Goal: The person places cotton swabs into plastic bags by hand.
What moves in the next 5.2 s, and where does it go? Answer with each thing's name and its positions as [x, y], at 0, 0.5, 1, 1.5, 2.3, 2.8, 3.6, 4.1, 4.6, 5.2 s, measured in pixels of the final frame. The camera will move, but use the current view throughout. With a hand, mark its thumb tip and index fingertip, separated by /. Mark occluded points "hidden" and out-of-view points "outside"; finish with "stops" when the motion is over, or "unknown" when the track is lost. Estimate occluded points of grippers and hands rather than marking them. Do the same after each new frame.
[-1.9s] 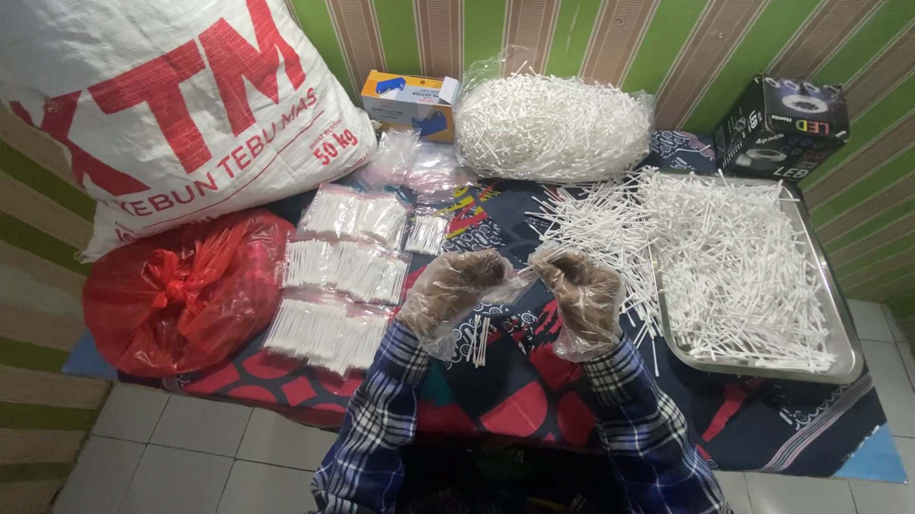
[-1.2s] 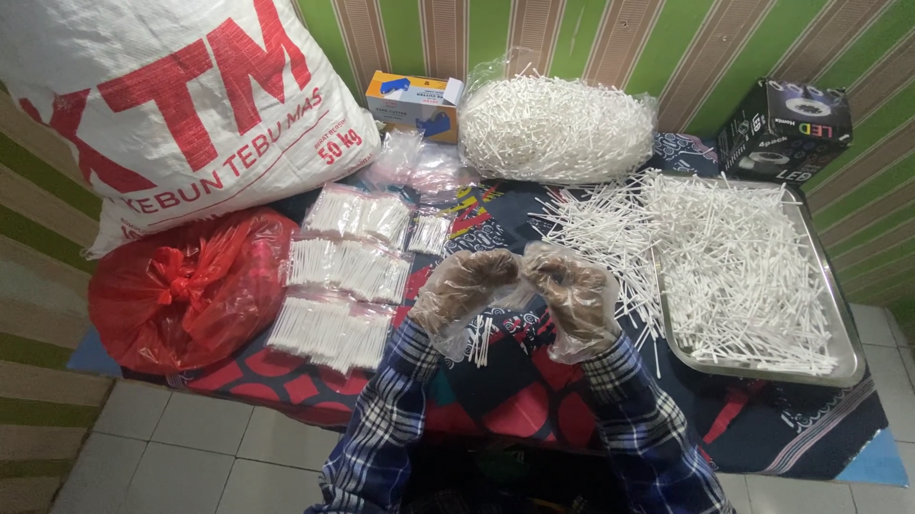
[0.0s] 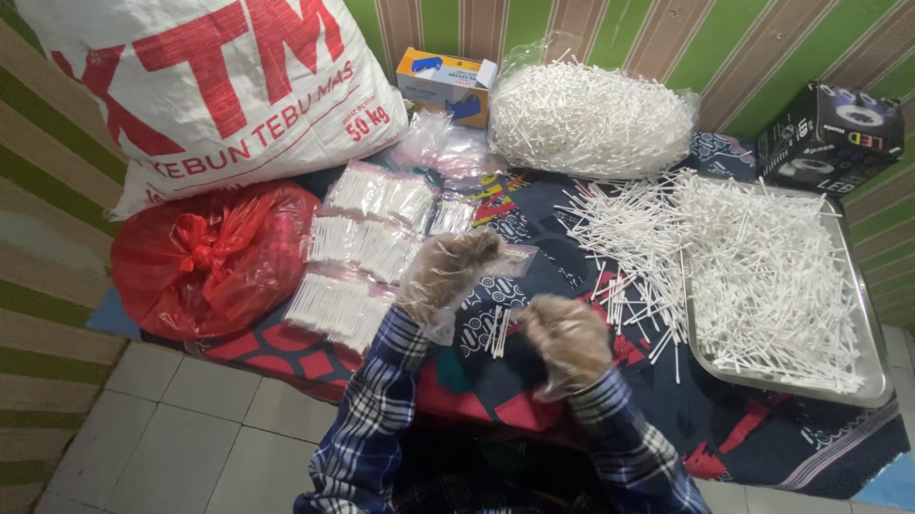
small clear zip bag: [510, 261] [514, 274] [508, 276] [506, 273] [506, 271] [506, 274] [506, 270] [513, 269] [527, 268] [533, 268]
small bunch of cotton swabs: [499, 331] [516, 317] [530, 304] [559, 298] hidden hidden hidden hidden hidden hidden
left hand: [489, 272]/[496, 239] [414, 283]/[413, 234] [489, 274]/[500, 252] [494, 280]/[500, 258] [506, 271]/[503, 251] [507, 262]/[501, 245] [511, 259]/[501, 249] [513, 263]/[503, 256] [528, 260]/[515, 256] [538, 257]/[523, 256]
right hand: [521, 353]/[524, 308] [568, 304]/[570, 305] [537, 309]/[534, 302] [551, 291]/[552, 280] [525, 261]/[534, 237] [523, 253]/[526, 241] [522, 252]/[527, 238] [547, 266]/[548, 232] [540, 242]/[540, 237] [552, 242]/[549, 237]

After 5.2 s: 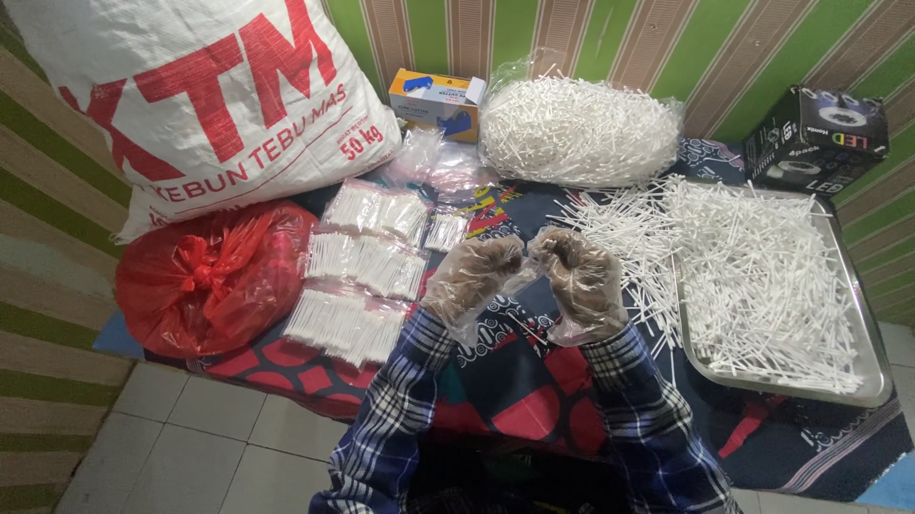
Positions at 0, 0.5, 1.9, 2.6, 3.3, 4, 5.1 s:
left hand: [525, 264]/[511, 264] [510, 262]/[529, 246] [504, 260]/[508, 246] [506, 295]/[529, 279] [453, 346]/[504, 285] [505, 265]/[507, 251] [469, 252]/[462, 237]
right hand: [537, 250]/[535, 245] [538, 249]/[536, 246] [553, 256]/[560, 239] [541, 262]/[547, 238] [558, 263]/[567, 232] [570, 389]/[553, 317] [536, 269]/[547, 242]

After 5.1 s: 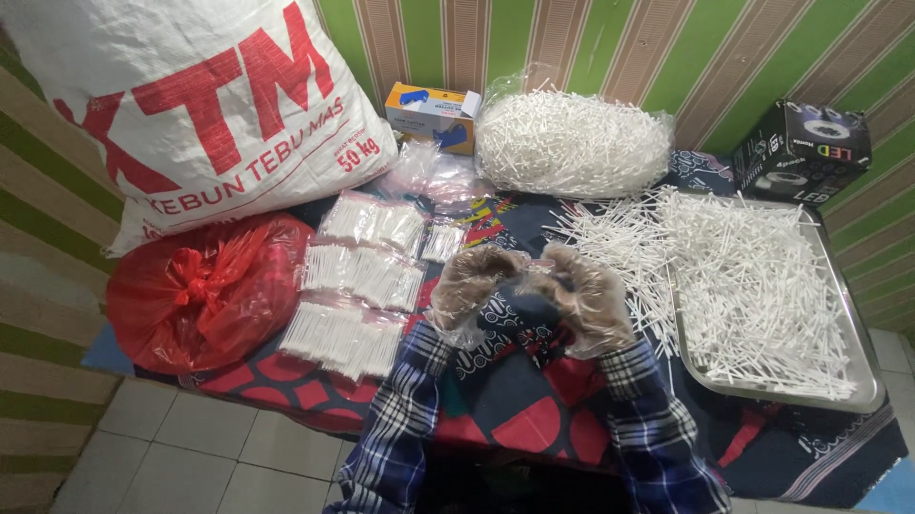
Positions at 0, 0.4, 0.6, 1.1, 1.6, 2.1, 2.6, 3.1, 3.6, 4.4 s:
small clear zip bag: [530, 277] [522, 261] [529, 270] [521, 267] [528, 267] [536, 276] [539, 275] [538, 284] [552, 277] [545, 284]
left hand: [463, 261]/[457, 246] [532, 284]/[520, 226] [537, 284]/[535, 254] [539, 278]/[543, 260] [540, 272]/[536, 263] [540, 266]/[548, 258] [542, 283]/[541, 262] [539, 288]/[535, 282] [510, 281]/[515, 265] [588, 278]/[578, 275]
right hand: [530, 277]/[540, 250] [523, 276]/[528, 256] [529, 282]/[532, 266] [531, 287]/[530, 281] [554, 301]/[552, 297] [537, 302]/[543, 295] [534, 292]/[531, 274] [545, 299]/[533, 281] [548, 293]/[540, 281] [497, 233]/[500, 224]

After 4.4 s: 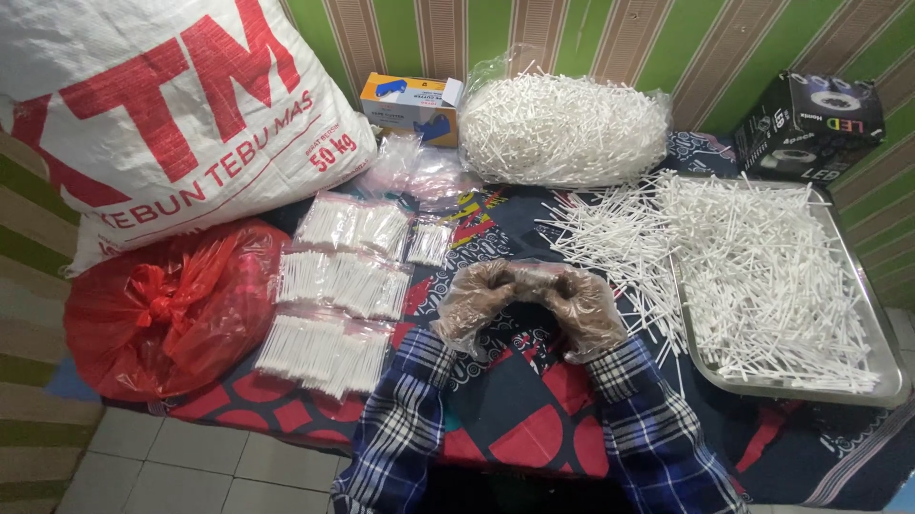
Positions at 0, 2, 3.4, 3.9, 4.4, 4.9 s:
left hand: [578, 270]/[569, 267] [548, 300]/[541, 284] [509, 264]/[509, 251] [473, 269]/[459, 275] [492, 272]/[481, 271] [527, 291]/[542, 284]
right hand: [482, 229]/[485, 220] [510, 277]/[524, 256] [531, 284]/[527, 276] [538, 286]/[549, 269] [543, 286]/[545, 273] [541, 305]/[531, 287]

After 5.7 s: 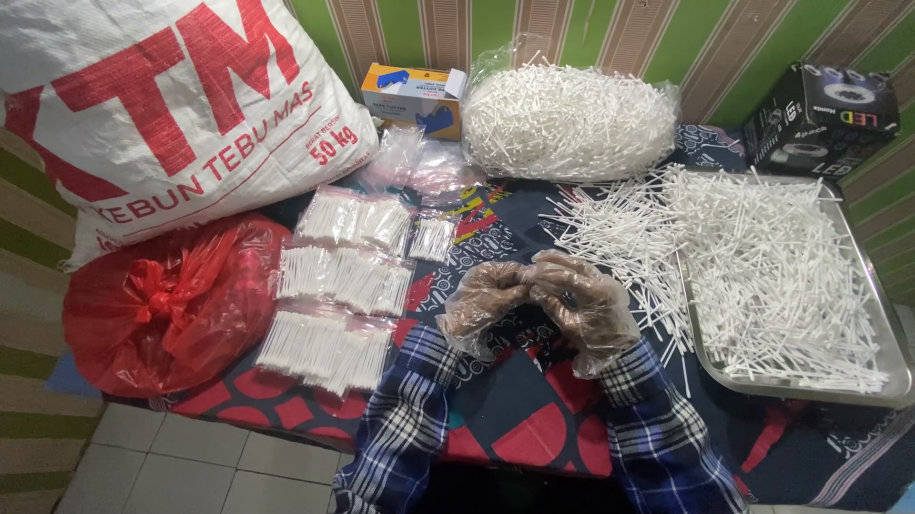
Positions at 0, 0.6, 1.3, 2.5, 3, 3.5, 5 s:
left hand: [547, 283]/[555, 272] [555, 285]/[559, 273] [554, 280]/[559, 265] [531, 268]/[530, 251] [536, 273]/[533, 243] [554, 280]/[556, 255] [521, 260]/[519, 252]
right hand: [535, 290]/[530, 280] [530, 292]/[527, 275] [539, 282]/[549, 258] [532, 288]/[528, 273] [518, 292]/[523, 268] [531, 287]/[515, 270] [529, 287]/[535, 267]

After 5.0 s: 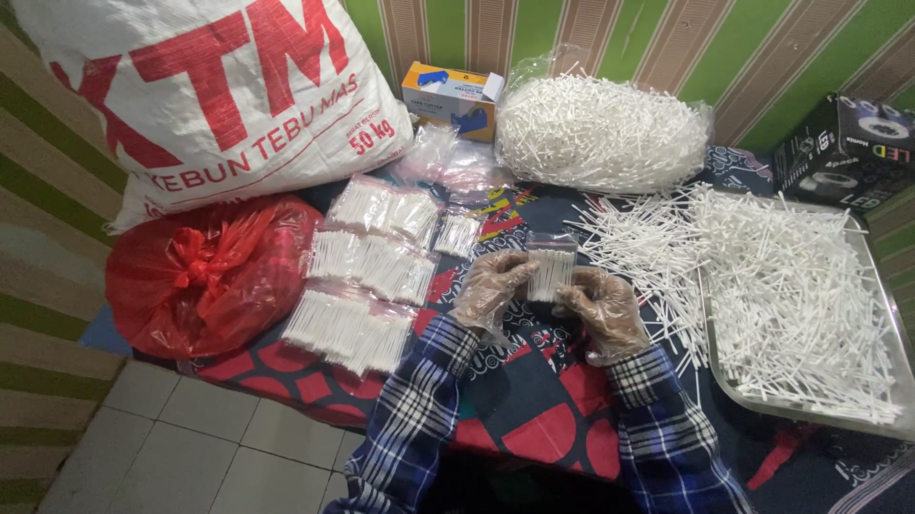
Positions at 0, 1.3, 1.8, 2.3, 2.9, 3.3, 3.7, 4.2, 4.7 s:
small clear zip bag: [550, 270] [493, 242] [493, 239] [495, 236] [495, 239] stops
left hand: [545, 262]/[542, 255] [479, 248]/[478, 253] [487, 273]/[495, 266] [482, 273]/[479, 262] [483, 265]/[478, 268] [507, 275]/[496, 285] [526, 261]/[522, 280] [629, 336]/[653, 327] [619, 342]/[653, 316]
right hand: [550, 289]/[557, 271] [493, 268]/[501, 250] [488, 269]/[496, 256] [485, 272]/[498, 257] [486, 270]/[504, 257] [499, 258]/[515, 262] [594, 260]/[609, 246] [622, 348]/[654, 324] [613, 296]/[638, 295]

